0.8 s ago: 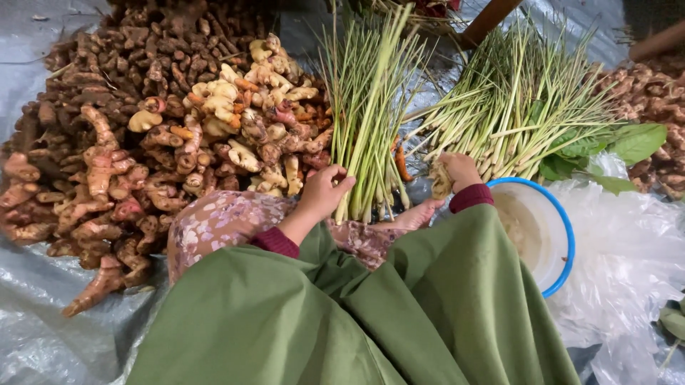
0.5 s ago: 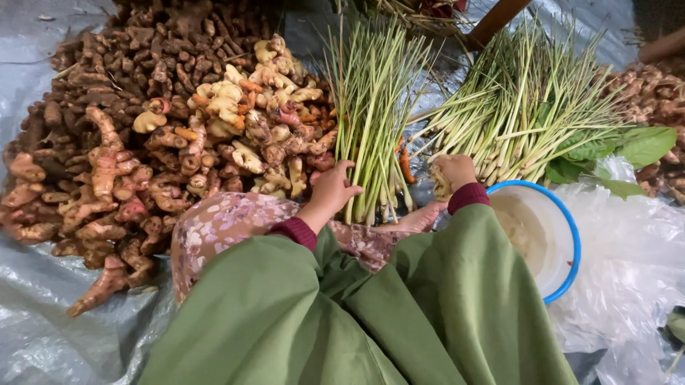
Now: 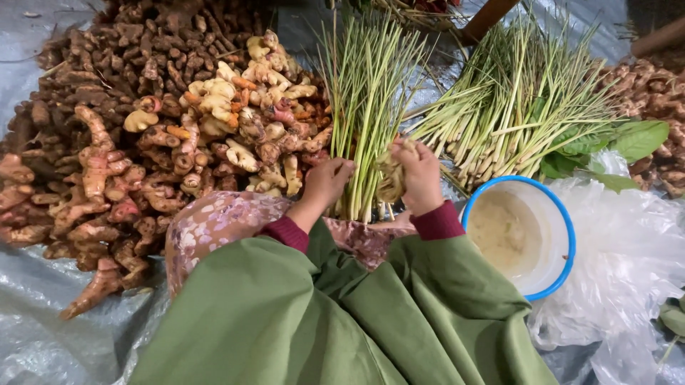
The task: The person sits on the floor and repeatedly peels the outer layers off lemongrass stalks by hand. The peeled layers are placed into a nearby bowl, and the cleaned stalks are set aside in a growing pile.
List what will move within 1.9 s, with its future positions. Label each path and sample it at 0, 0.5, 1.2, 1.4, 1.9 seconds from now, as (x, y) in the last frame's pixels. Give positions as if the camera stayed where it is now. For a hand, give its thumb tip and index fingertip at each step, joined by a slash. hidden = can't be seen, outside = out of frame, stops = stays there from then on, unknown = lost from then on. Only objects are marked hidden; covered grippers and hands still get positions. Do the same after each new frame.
lemongrass stalk with leafy top: hidden (334, 94) (350, 115) (361, 121) (361, 118)
bunch of lemongrass peelings: (390, 179) (341, 202) (347, 170) hidden hidden
left hand: (354, 164)/(354, 169) (334, 158)/(337, 156) (339, 164)/(351, 159) (358, 172)/(366, 169) (356, 174)/(357, 176)
right hand: (391, 150)/(395, 140) (331, 213)/(337, 183) (348, 177)/(343, 162) (378, 151)/(378, 138) (357, 167)/(359, 158)

